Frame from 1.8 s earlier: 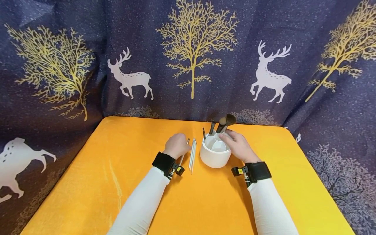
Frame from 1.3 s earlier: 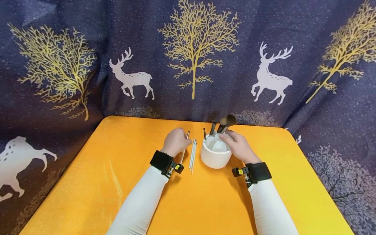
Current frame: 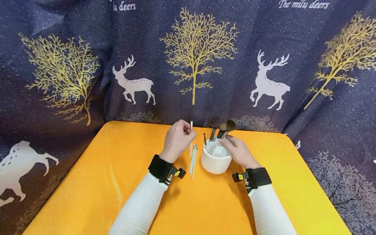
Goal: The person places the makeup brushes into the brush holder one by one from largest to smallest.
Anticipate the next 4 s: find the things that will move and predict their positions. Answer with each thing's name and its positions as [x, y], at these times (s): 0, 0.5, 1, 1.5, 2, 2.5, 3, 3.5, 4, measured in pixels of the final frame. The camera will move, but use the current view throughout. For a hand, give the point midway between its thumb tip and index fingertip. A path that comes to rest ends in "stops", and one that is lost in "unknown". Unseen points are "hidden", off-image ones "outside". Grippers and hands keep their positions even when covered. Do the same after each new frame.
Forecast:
thin white makeup brush with dark tip: [191, 138] [195, 135] [198, 133] [202, 134] [205, 137] [207, 141] stops
left hand: [190, 131] [193, 128] [195, 127] [200, 129] [203, 131] [206, 132] [198, 125] [194, 129] [194, 138]

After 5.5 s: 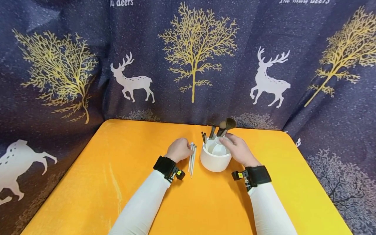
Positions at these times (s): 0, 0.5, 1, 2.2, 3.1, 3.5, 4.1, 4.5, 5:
thin white makeup brush with pale tip: [190, 157] [190, 157] [190, 157] [190, 157] [187, 155] [187, 150] [187, 137] [190, 132] [195, 131]
left hand: [190, 153] [190, 154] [188, 154] [190, 154] [189, 153] [190, 148] [186, 133] [189, 129] [194, 128]

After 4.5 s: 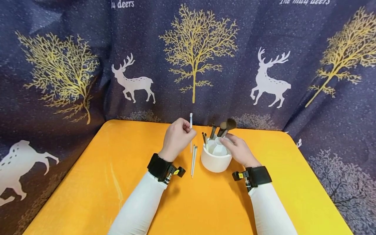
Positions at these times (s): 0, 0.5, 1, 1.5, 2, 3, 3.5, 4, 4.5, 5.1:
thin white makeup brush with pale tip: [191, 133] [196, 132] [203, 132] [207, 134] [209, 137] [208, 145] stops
left hand: [190, 129] [194, 129] [201, 130] [206, 132] [208, 135] [195, 129] [193, 134] [192, 141] [192, 146] [192, 151]

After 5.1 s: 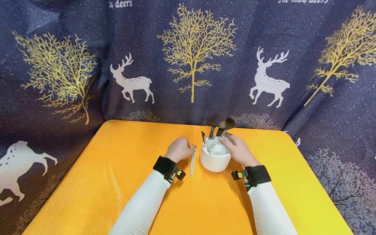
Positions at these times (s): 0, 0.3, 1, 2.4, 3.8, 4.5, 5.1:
thin white makeup brush with gray tip: [192, 159] [192, 159] [191, 159] [187, 158] [188, 144] [192, 136] [196, 133]
left hand: [191, 152] [190, 153] [189, 154] [190, 154] [188, 138] [191, 132] [195, 129]

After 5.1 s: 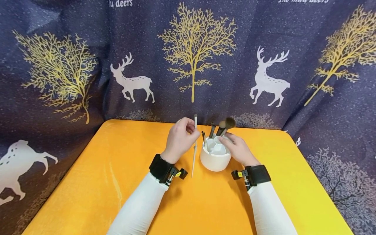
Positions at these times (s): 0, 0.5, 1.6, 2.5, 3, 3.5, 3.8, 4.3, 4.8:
thin white makeup brush with gray tip: [196, 133] [199, 131] [205, 134] [205, 142] stops
left hand: [195, 129] [198, 128] [203, 131] [196, 125] [193, 129] [192, 132] [192, 134] [194, 143] [195, 150]

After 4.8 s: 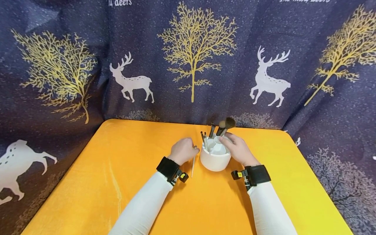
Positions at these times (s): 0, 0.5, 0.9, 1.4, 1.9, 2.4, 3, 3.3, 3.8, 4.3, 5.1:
thin white makeup brush with brown tip: [194, 161] [193, 161] [193, 161] [192, 161] [191, 161] [190, 155] [190, 145] [192, 142] [193, 135] [197, 130] [202, 130]
left hand: [194, 151] [195, 154] [192, 157] [192, 158] [192, 158] [191, 153] [190, 142] [191, 138] [193, 131] [195, 128] [200, 127]

